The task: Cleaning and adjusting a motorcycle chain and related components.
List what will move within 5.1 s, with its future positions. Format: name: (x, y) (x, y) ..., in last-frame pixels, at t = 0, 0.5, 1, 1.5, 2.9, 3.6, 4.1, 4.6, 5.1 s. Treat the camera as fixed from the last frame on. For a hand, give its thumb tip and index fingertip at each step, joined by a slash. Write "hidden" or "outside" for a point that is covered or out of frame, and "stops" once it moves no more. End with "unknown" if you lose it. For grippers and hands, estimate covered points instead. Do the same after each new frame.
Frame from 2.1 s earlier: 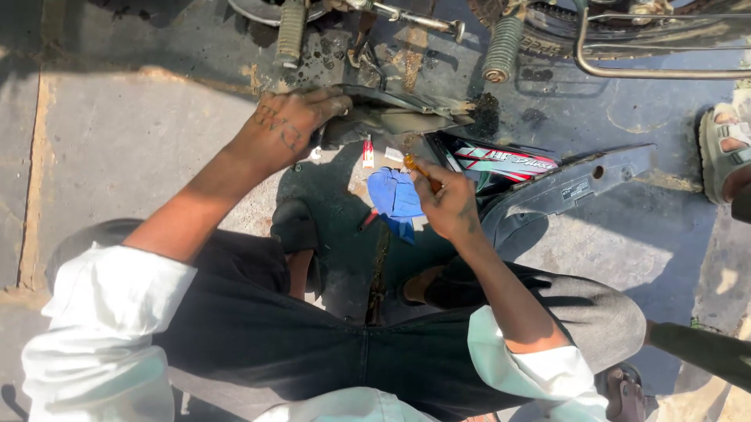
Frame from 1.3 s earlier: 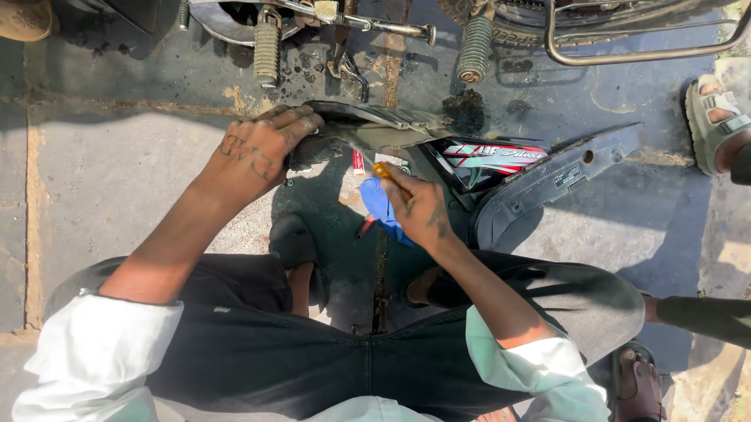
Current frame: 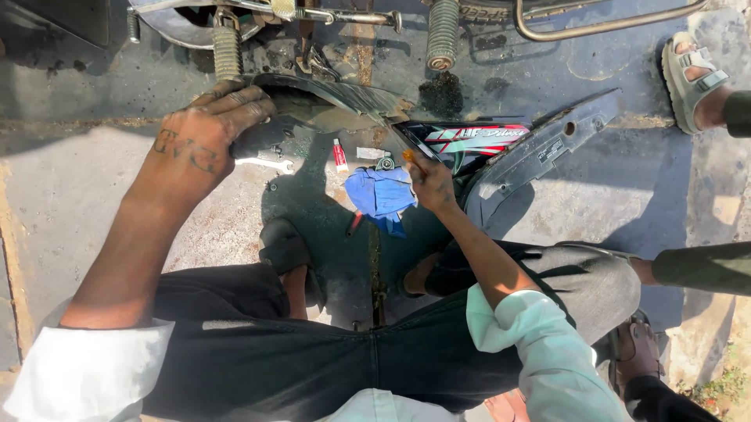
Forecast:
dirty black chain cover half: (323, 103) (320, 99) (274, 115) (263, 127) (263, 105) (442, 80) (595, 56) outside (665, 162)
orange-handled screwdriver: (406, 154) (399, 147) (446, 147) (408, 142) (423, 147) (354, 185) stops
grey-black chain cover half with label: (542, 150) (542, 150) (542, 150) (542, 150) (542, 150) (532, 154) (537, 136) (552, 152) (552, 152)
left hand: (231, 133)/(270, 108) (215, 136)/(260, 106) (209, 112)/(250, 89) (238, 138)/(243, 76) (371, 107)/(323, 10) (395, 120)/(364, 44) (436, 124)/(399, 58) (514, 107)/(508, 34) (503, 109)/(495, 92)
right hand: (412, 166)/(418, 156) (407, 159)/(408, 153) (445, 154)/(446, 141) (415, 153)/(411, 147) (428, 154)/(419, 163) (462, 196)/(504, 199) (491, 206)/(536, 205) (452, 162)/(549, 151) (546, 172)/(563, 154)

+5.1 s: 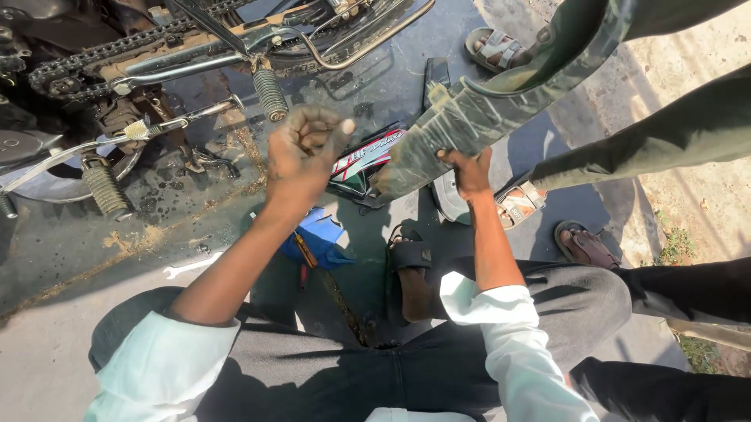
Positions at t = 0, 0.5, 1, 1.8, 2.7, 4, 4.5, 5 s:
dirty black chain cover half: (487, 115) (491, 132) (483, 145) (476, 111) stops
blue rag: (319, 238) (319, 238) (319, 238) (333, 265) (246, 233) (301, 150) (327, 158) (305, 144)
left hand: (356, 131)/(345, 120) (366, 167)/(349, 151) (361, 206)/(347, 183) (318, 257)/(309, 216) (269, 200)/(263, 167) (313, 136)/(288, 121) (328, 163)/(310, 146) (307, 141)/(285, 123)
right hand: (447, 153)/(452, 132) (491, 171)/(502, 166) (504, 173)/(522, 159) (339, 254)/(324, 241) (275, 206)/(257, 173) (354, 113)/(302, 116) (362, 107)/(320, 113) (346, 121)/(298, 132)

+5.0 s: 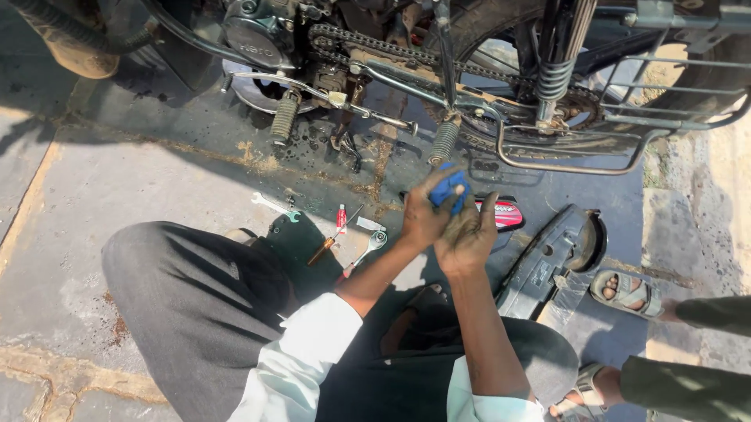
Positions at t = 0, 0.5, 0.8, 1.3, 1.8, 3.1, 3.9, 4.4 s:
blue rag: (449, 190) (445, 188) (481, 208) (513, 221) (481, 201) (363, 273) stops
left hand: (459, 188)/(453, 166) (458, 183)/(452, 183) (486, 200)/(475, 194) (524, 244)/(510, 207) (498, 207)/(474, 191) (321, 204)/(308, 194) (329, 248)/(324, 247) (332, 262)/(324, 248)
right hand: (498, 196)/(456, 178) (464, 186)/(457, 210) (528, 192)/(490, 169) (566, 207)/(528, 177) (519, 207)/(493, 183) (329, 242)/(332, 212) (348, 224)/(347, 197) (357, 240)/(355, 216)

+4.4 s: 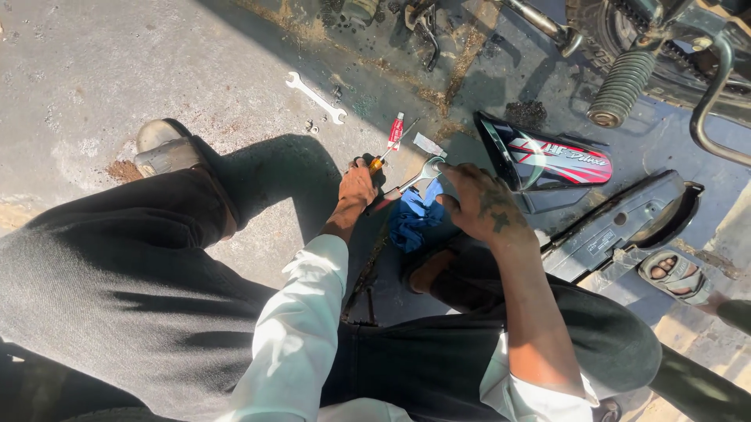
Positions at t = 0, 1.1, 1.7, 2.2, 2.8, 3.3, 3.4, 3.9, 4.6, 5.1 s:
orange-handled screwdriver: (381, 158) (452, 116) (468, 166) (463, 145) (482, 172) (391, 184) (385, 194) (394, 221) (424, 175) (424, 175)
blue rag: (415, 217) (499, 125) (518, 98) (541, 107) (616, 102) (427, 214) (401, 197) (425, 151) stops
left hand: (373, 183)/(365, 164) (467, 149)/(471, 166) (498, 193)/(499, 196) (483, 187)/(477, 202) (488, 208)/(486, 214) (405, 176)/(404, 183) (407, 176)/(404, 181) (428, 211)/(409, 203) outside/(11, 145) outside
right hand: (444, 199)/(447, 163) (525, 147)/(523, 135) (600, 129)/(586, 124) (632, 160)/(604, 139) (700, 98)/(703, 87) (448, 236)/(467, 186) (456, 221)/(479, 177) (462, 220)/(478, 205) (536, 212)/(521, 213) (433, 125)/(443, 112)

